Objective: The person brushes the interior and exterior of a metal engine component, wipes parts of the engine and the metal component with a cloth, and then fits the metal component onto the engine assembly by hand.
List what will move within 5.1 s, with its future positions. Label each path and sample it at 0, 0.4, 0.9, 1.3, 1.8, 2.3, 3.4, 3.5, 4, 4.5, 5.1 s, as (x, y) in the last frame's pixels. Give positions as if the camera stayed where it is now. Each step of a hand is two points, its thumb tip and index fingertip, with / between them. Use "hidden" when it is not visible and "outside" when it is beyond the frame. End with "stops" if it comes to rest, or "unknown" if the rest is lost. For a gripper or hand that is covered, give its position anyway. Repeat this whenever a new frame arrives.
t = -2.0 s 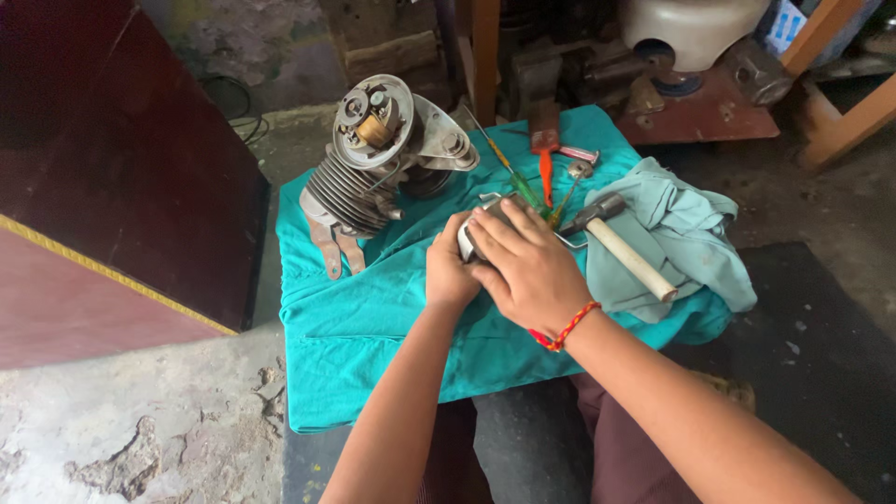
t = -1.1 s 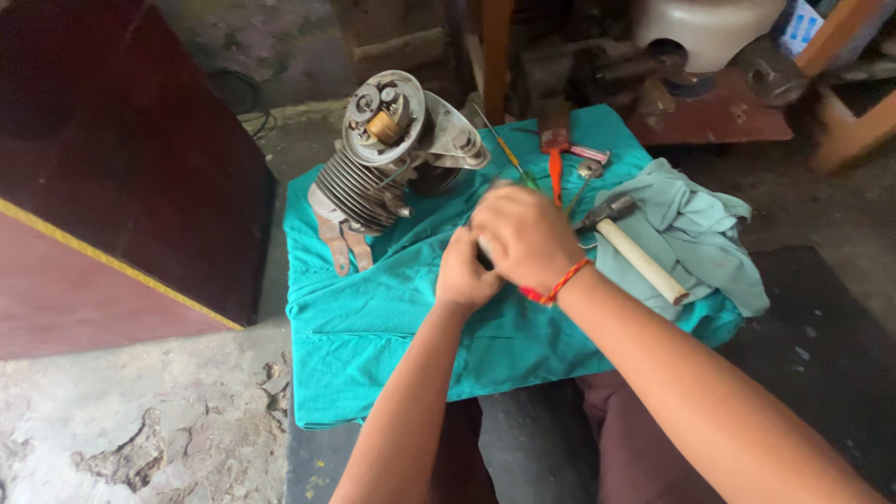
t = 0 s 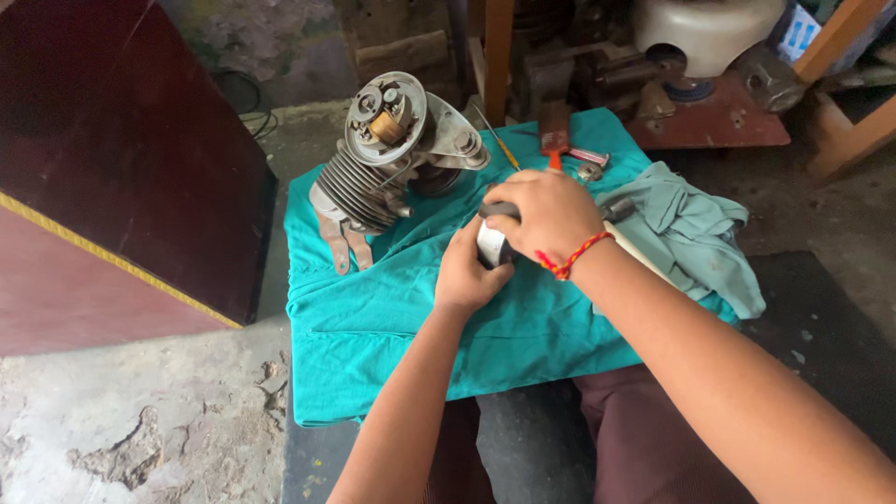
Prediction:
small piece of sandpaper: (498, 210) (497, 188) hidden hidden hidden hidden hidden hidden hidden hidden hidden
left hand: (508, 267)/(492, 214) (506, 268)/(489, 206) (506, 267)/(489, 207) (503, 266)/(486, 209) (504, 266)/(485, 209) (533, 279)/(490, 204) (529, 273)/(492, 206) stops
right hand: (494, 224)/(490, 206) (505, 190)/(503, 189) (515, 185)/(505, 187) (510, 191)/(501, 196) (515, 201)/(500, 205) (497, 211)/(495, 207) (522, 193)/(508, 200) (525, 194)/(506, 197) (504, 217)/(490, 220) (500, 231)/(489, 234) (521, 200)/(503, 199)

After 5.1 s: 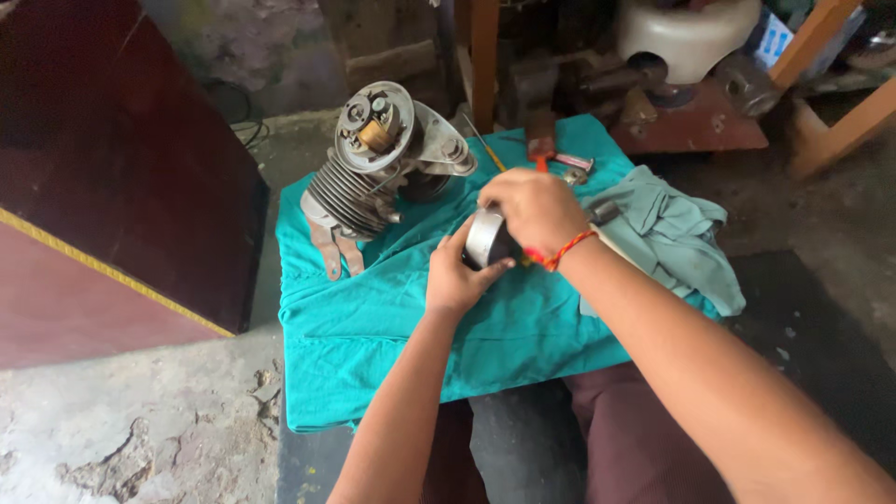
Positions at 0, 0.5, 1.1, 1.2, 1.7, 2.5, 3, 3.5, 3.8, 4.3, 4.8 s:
round metal flywheel drum: (491, 238) (477, 243) (492, 232) (495, 231) (493, 231) (468, 252) (480, 242) (498, 232) (474, 240) stops
left hand: (512, 268)/(480, 214) (501, 265)/(474, 217) (510, 268)/(478, 215) (511, 265)/(480, 215) (506, 258)/(479, 216) (490, 255)/(480, 232) (503, 257)/(483, 225) (497, 253)/(483, 223) (486, 246)/(469, 222) (472, 253)/(465, 223) (470, 252)/(465, 224)
right hand: (505, 203)/(487, 202) (485, 222)/(474, 221) (519, 184)/(506, 185) (523, 189)/(509, 187) (514, 183)/(503, 183) (473, 242)/(461, 246) (498, 213)/(483, 219) (530, 196)/(517, 189) (501, 204)/(485, 210) (514, 200)/(503, 197) (500, 199)/(485, 201)

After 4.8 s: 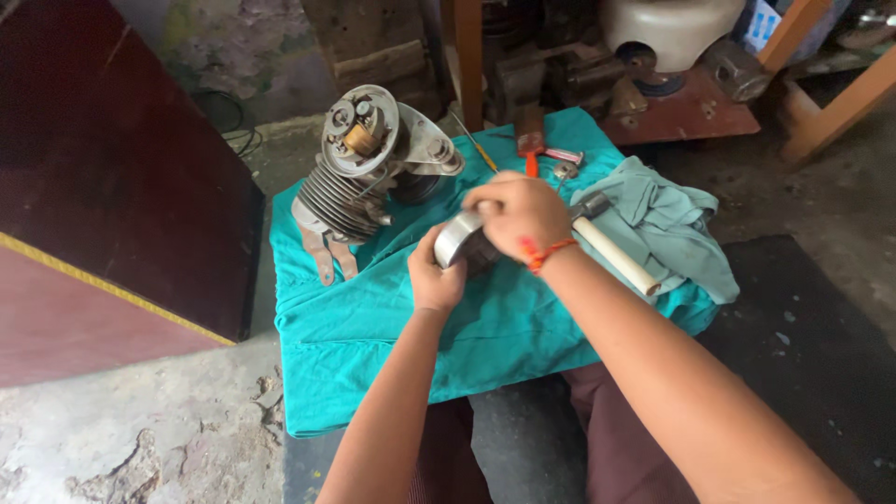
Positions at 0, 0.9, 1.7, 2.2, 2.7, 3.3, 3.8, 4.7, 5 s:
round metal flywheel drum: (466, 241) (439, 263) (473, 240) (470, 240) (466, 241) (462, 241) (469, 241) (465, 243) (438, 258)
right hand: (481, 201)/(467, 204) (447, 253)/(436, 259) (500, 207)/(487, 204) (494, 203)/(482, 201) (483, 198)/(467, 199) (478, 207)/(462, 208) (495, 216)/(478, 210) (480, 208)/(466, 208) (442, 248)/(431, 250)

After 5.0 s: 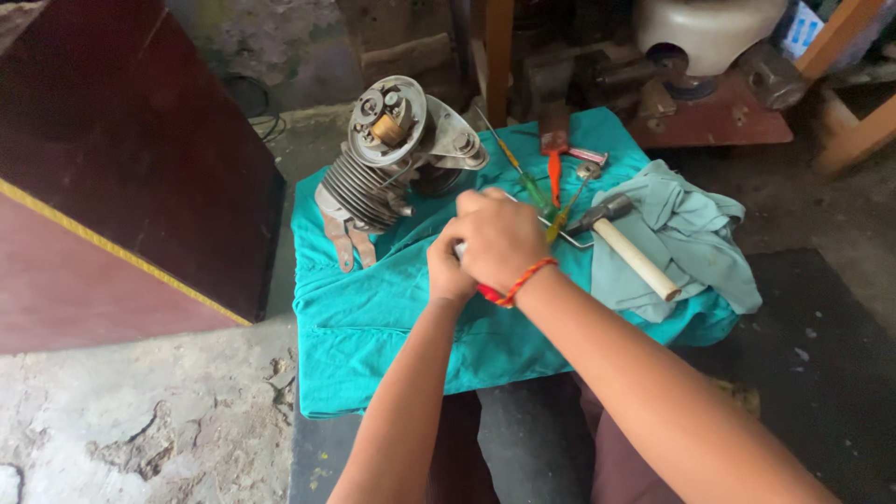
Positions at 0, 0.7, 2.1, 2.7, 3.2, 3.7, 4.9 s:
round metal flywheel drum: (461, 251) (472, 239) (483, 236) (462, 241) (468, 241) (486, 235) (459, 246)
left hand: (487, 247)/(479, 229) (478, 250)/(474, 224) (476, 249)/(476, 226) (468, 250)/(475, 222) (484, 245)/(479, 223) stops
right hand: (468, 241)/(456, 242) (486, 214)/(473, 216) (503, 210)/(490, 206) (476, 237)/(464, 241) (477, 223)/(464, 226) (500, 200)/(489, 198) (470, 223)/(459, 225)

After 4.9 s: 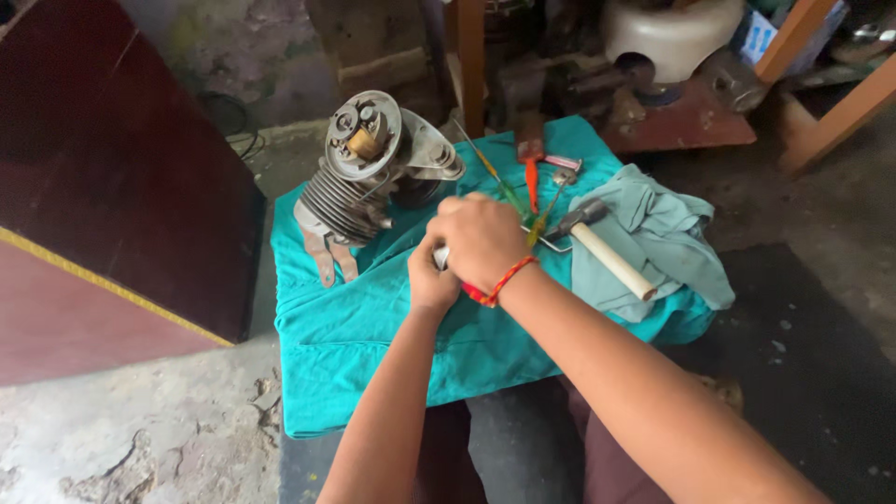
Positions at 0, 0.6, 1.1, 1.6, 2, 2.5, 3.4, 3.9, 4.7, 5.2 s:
round metal flywheel drum: (442, 258) (450, 256) (481, 243) (488, 251) (480, 235) (476, 237) (475, 238) (474, 237) (446, 254) (453, 249)
small piece of sandpaper: hidden hidden (530, 227) (526, 237) (529, 231) (530, 230) (487, 205) (486, 205) hidden hidden
left hand: (464, 253)/(457, 234) (466, 253)/(461, 241) (466, 264)/(457, 238) (495, 248)/(462, 212) (468, 241)/(464, 208) (462, 263)/(458, 230) (462, 259)/(458, 234) stops
right hand: (452, 235)/(441, 237) (469, 235)/(454, 241) (526, 226)/(524, 216) (526, 235)/(524, 229) (535, 233)/(535, 225) (534, 229)/(536, 220) (493, 203)/(483, 201) (486, 203)/(477, 206) (446, 230)/(450, 235) (450, 229)/(452, 229)

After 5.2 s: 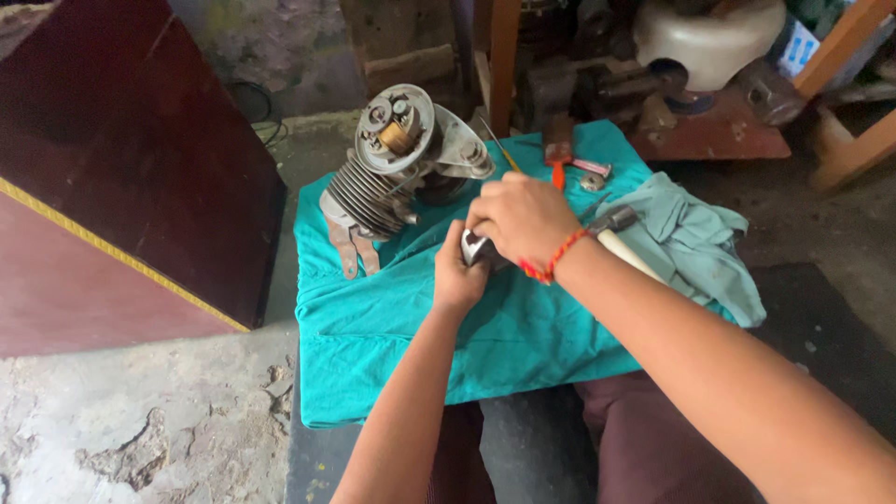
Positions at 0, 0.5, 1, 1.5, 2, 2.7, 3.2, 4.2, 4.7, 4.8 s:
right hand: (480, 228)/(482, 228) (493, 211)/(492, 213) (500, 203)/(493, 204) (478, 238)/(474, 232) (494, 216)/(495, 218) (487, 226)/(485, 228) (497, 207)/(498, 209) (485, 232)/(468, 230) (507, 212)/(498, 211) (485, 228)/(477, 232)

